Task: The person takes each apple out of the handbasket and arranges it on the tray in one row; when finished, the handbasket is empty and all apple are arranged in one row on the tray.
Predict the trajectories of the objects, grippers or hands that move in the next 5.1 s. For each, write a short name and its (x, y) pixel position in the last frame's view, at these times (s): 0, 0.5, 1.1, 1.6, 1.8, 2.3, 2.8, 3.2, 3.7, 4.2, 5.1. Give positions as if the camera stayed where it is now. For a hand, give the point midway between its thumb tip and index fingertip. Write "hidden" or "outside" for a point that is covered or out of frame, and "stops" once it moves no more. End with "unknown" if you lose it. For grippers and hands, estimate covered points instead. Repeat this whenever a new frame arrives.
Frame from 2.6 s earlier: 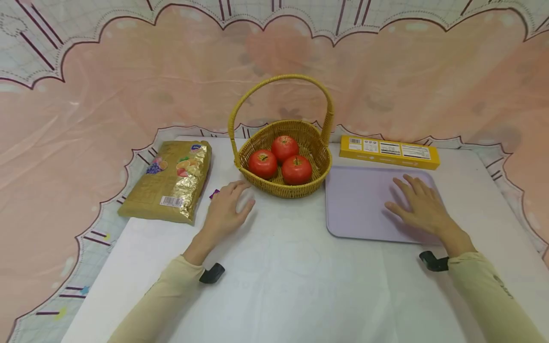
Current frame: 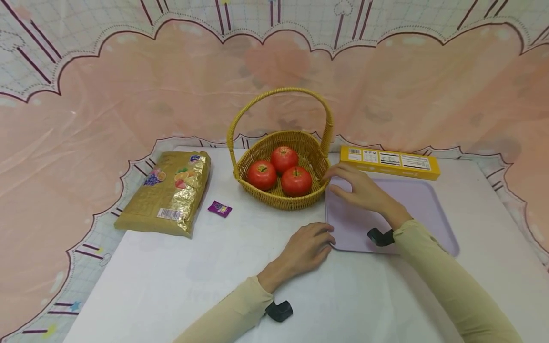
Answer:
right hand: (321, 185) (311, 183) (297, 181) (291, 181) (287, 182) (283, 184) (279, 185) (278, 187) (280, 187) (284, 184) (292, 179)

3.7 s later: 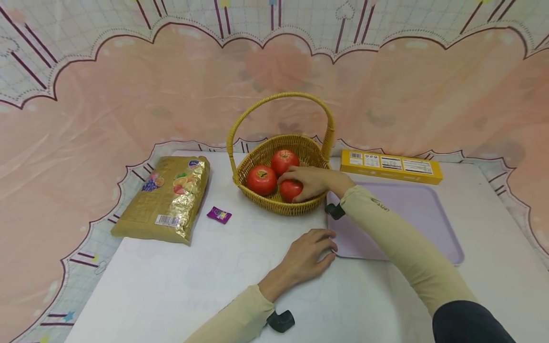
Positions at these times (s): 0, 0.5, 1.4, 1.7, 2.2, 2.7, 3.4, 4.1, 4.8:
red apple: (293, 189) (297, 187) (306, 183) (309, 179) (316, 175) (326, 173) (339, 174) (349, 177) (348, 183)
right hand: (281, 192) (285, 189) (293, 184) (295, 181) (302, 176) (311, 174) (323, 175) (333, 177) (333, 183)

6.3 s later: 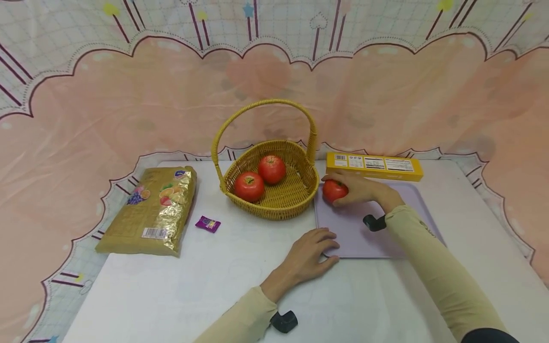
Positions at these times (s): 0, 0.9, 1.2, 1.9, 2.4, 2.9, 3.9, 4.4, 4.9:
right hand: (322, 191) (312, 179) (304, 179) (284, 180) (272, 180) (263, 184) (261, 172) (264, 169) (259, 168)

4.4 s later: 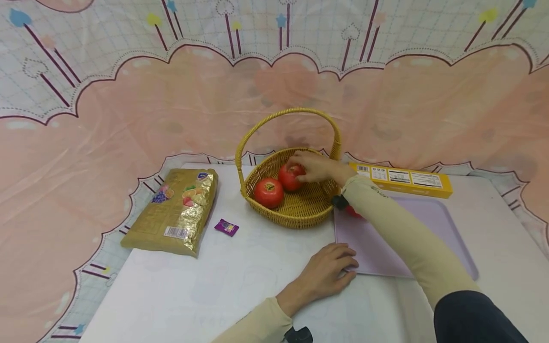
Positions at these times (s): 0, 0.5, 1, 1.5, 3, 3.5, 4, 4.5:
red apple: (292, 177) (290, 177) (288, 178) (290, 177) (304, 186) (308, 187) (317, 189) (321, 189)
right hand: (285, 175) (280, 174) (276, 180) (278, 180) (291, 186) (295, 187) (302, 187) (307, 188)

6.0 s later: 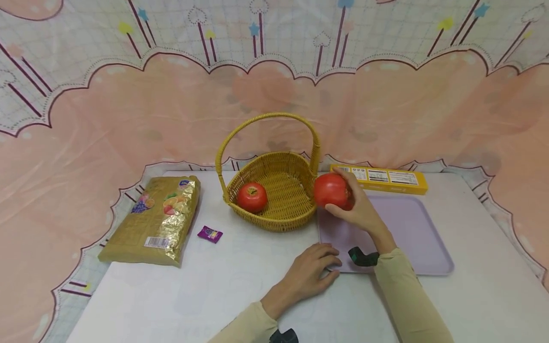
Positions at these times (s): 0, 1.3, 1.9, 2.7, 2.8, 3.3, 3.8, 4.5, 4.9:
red apple: (331, 191) (357, 191) (364, 190) (369, 192) (371, 192) (374, 194) (376, 196) (373, 200) (374, 201)
right hand: (324, 188) (350, 186) (357, 186) (362, 186) (363, 186) (365, 188) (367, 191) (365, 194) (364, 195)

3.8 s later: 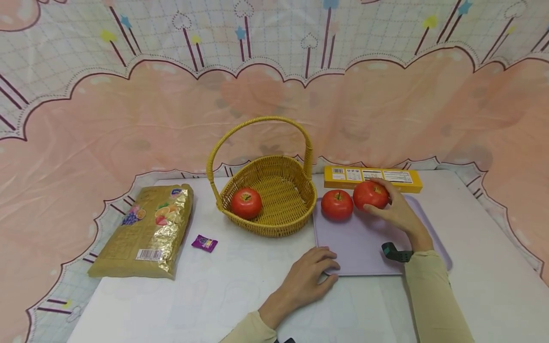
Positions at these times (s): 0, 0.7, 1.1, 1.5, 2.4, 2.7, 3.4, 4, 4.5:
right hand: (362, 191) (360, 195) (359, 196) (357, 198) (357, 193) (354, 193) (341, 193) (325, 195) (315, 199)

